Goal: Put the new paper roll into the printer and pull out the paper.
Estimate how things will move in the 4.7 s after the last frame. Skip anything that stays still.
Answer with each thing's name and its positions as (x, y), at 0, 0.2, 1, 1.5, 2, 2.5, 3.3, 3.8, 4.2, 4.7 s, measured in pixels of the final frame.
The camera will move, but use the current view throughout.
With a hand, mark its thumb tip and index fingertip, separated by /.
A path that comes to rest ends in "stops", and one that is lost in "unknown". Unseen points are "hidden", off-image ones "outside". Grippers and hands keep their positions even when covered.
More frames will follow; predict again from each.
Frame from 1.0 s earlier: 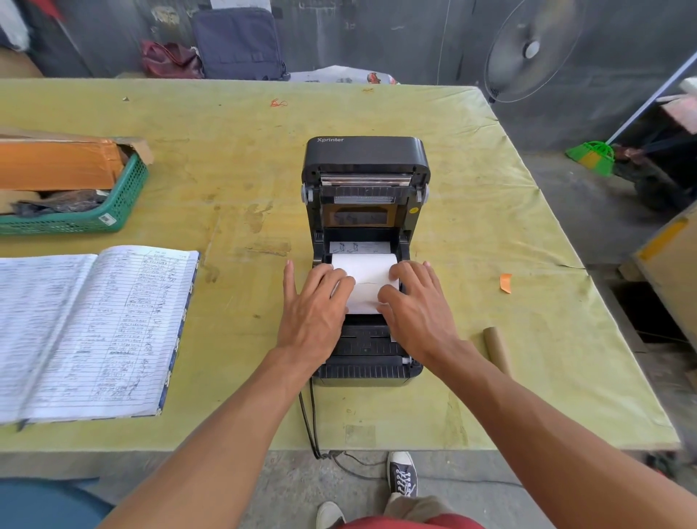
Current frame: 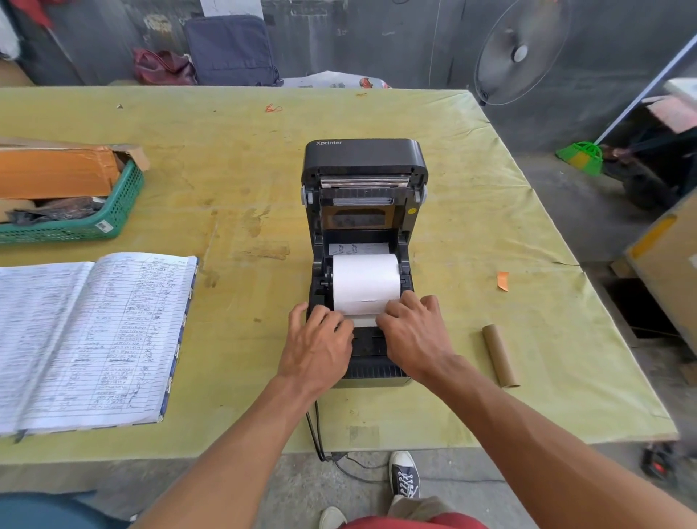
left hand: (344, 336)/(344, 332) (338, 335)/(340, 340) (337, 333)/(342, 339) (332, 342)/(339, 343) (327, 353)/(334, 360) (330, 368)/(336, 377) (323, 400)/(339, 396) (349, 415)/(344, 418) (348, 422)/(349, 411) (351, 380)/(355, 370)
right hand: (395, 330)/(390, 333) (391, 330)/(389, 337) (389, 327)/(386, 330) (398, 352)/(395, 347) (405, 367)/(399, 357) (413, 386)/(398, 372) (409, 413)/(398, 394) (408, 408)/(402, 401) (398, 416)/(393, 372) (398, 378)/(389, 359)

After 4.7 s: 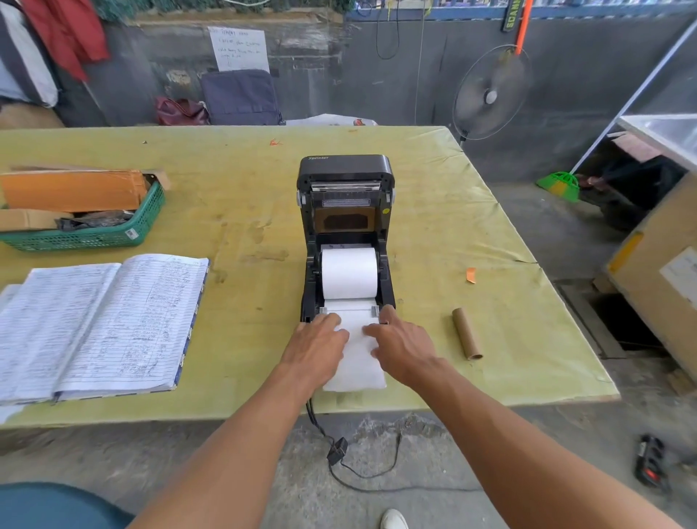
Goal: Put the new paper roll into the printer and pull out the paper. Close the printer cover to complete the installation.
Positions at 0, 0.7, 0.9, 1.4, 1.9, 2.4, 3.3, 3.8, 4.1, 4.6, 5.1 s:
black label printer with hinged cover: (346, 237) (346, 237) (346, 237) (347, 231) (350, 268) (352, 290) stops
left hand: (336, 345)/(340, 339) (329, 264)/(329, 249) (328, 222)/(297, 184) (314, 175)/(306, 206) (308, 234)/(297, 268) (309, 310)/(289, 325) (310, 313)/(296, 327) (310, 315)/(303, 319) (311, 313)/(304, 315) (307, 312)/(302, 315) (302, 312)/(296, 324)
right hand: (376, 345)/(369, 331) (392, 257)/(389, 262) (385, 202)/(396, 174) (387, 165)/(394, 198) (389, 224)/(404, 259) (395, 306)/(391, 316) (392, 308)/(392, 314) stops

